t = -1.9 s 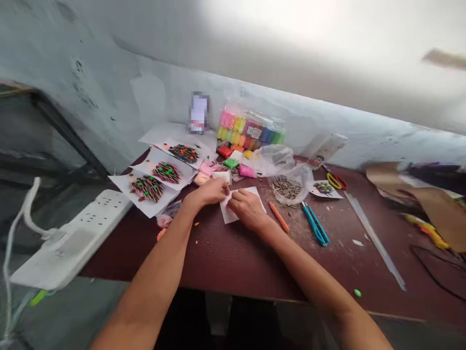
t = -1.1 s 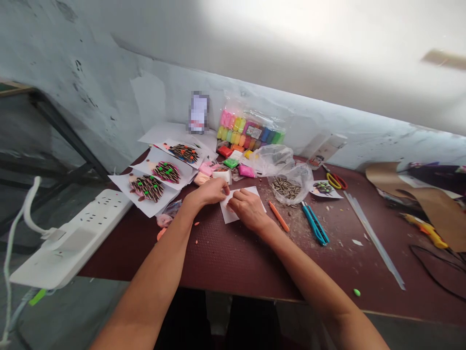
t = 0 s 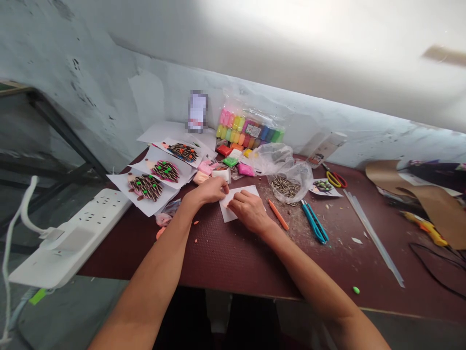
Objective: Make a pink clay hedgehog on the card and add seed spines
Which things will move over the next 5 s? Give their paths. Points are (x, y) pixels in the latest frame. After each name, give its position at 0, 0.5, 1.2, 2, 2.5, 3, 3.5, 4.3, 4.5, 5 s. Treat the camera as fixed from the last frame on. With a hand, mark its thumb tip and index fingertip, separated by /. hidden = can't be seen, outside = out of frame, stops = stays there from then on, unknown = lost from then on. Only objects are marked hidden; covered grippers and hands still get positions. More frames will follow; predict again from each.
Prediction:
left hand: (220, 196)/(227, 194) (219, 196)/(227, 195) (219, 196)/(226, 195) (219, 196)/(226, 195) (222, 191)/(225, 189) (223, 191)/(228, 192) (223, 189)/(224, 191) (223, 189)/(225, 191) (224, 189)/(225, 191) (239, 182)/(243, 181)
right hand: (226, 204)/(232, 208) (231, 199)/(234, 206) (238, 195)/(240, 202) (245, 194)/(244, 194) (259, 190)/(260, 196) (264, 192)/(259, 192) (258, 189)/(259, 196) (258, 193)/(254, 194) (259, 192)/(255, 194) (250, 194)/(248, 196)

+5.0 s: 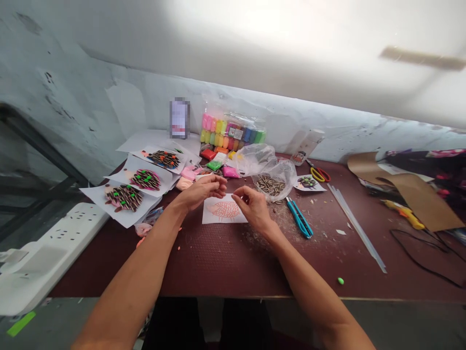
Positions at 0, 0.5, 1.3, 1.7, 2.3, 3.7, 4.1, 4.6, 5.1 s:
small bag of peach clay: (184, 184) (184, 184) (192, 180) (196, 178) (221, 187) (223, 194) (225, 198) stops
left hand: (222, 184)/(226, 183) (234, 195)/(239, 188) (194, 184)/(197, 181) (197, 182)/(200, 183) (226, 180)/(225, 180) (233, 195)/(229, 197) (232, 201)/(234, 196) (231, 197)/(228, 197) (233, 197)/(229, 195)

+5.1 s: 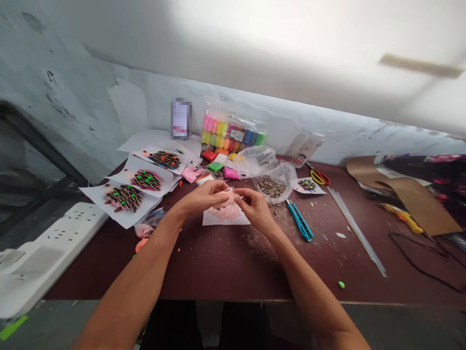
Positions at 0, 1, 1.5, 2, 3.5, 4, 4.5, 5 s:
small bag of peach clay: (227, 196) (225, 191) (224, 190) (227, 191) (227, 188) (229, 188) (205, 185) (184, 183)
left hand: (234, 199)/(230, 197) (234, 187)/(229, 190) (235, 185)/(231, 187) (238, 182)/(232, 184) (236, 191)/(234, 187) (232, 190)/(231, 183) (198, 176)/(199, 173) (208, 185)/(215, 187)
right hand: (235, 198)/(230, 194) (230, 198)/(225, 192) (231, 195)/(229, 193) (233, 193)/(234, 194) (238, 190)/(241, 197) (238, 189)/(240, 197) (241, 188)/(239, 191) (242, 192)/(235, 192)

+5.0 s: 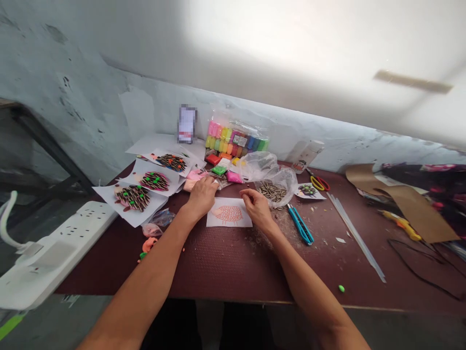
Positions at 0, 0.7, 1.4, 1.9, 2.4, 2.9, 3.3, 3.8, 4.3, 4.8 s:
small bag of bright pink clay: (234, 177) (232, 178) (225, 183) (228, 187) (226, 190) stops
left hand: (211, 188)/(218, 190) (211, 184)/(218, 183) (229, 180)/(225, 176) (227, 184)/(228, 180) (232, 188)/(231, 183) (229, 185)/(228, 182) (231, 189)/(232, 185) (230, 190)/(231, 186) stops
right hand: (244, 195)/(238, 195) (236, 182)/(234, 178) (230, 188)/(235, 174) (236, 185)/(234, 192) (233, 189)/(235, 195) (235, 192)/(235, 192) (234, 196)/(228, 190) (232, 195)/(228, 191) (225, 200)/(227, 191) (225, 199)/(229, 196)

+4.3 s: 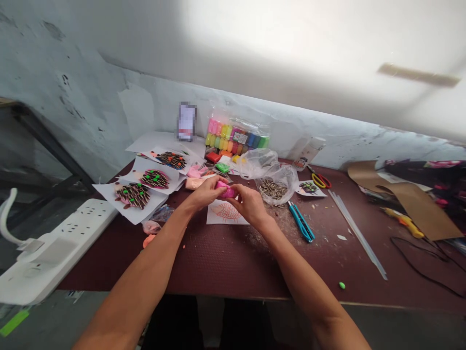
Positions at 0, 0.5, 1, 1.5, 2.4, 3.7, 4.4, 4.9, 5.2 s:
lump of bright pink clay: hidden (232, 196) (236, 196) (245, 192) (240, 190) (244, 190) stops
right hand: (226, 197)/(227, 189) (226, 197)/(229, 193) (229, 194)/(230, 196) (240, 180)/(241, 187) (231, 189)/(230, 186) (231, 187)/(232, 191) (228, 191)/(232, 195) (229, 192)/(235, 195) (230, 188)/(237, 195)

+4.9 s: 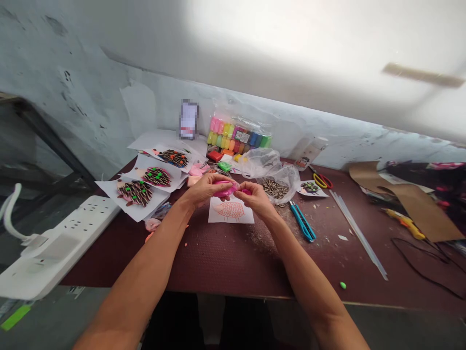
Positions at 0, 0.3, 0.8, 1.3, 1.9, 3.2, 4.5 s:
small bag of bright pink clay: (225, 189) (225, 188) (225, 189) (222, 197) (215, 192) (193, 190) (193, 190)
left hand: (236, 186)/(237, 186) (236, 188)/(236, 187) (236, 189)/(234, 188) (238, 190)/(232, 196) (222, 181)/(226, 184) (241, 192)/(238, 195) (242, 193)/(236, 194)
right hand: (231, 191)/(237, 194) (233, 187)/(239, 194) (232, 190)/(235, 195) (233, 193)/(230, 196) (249, 183)/(244, 180) (230, 192)/(233, 194) (238, 199)/(230, 180)

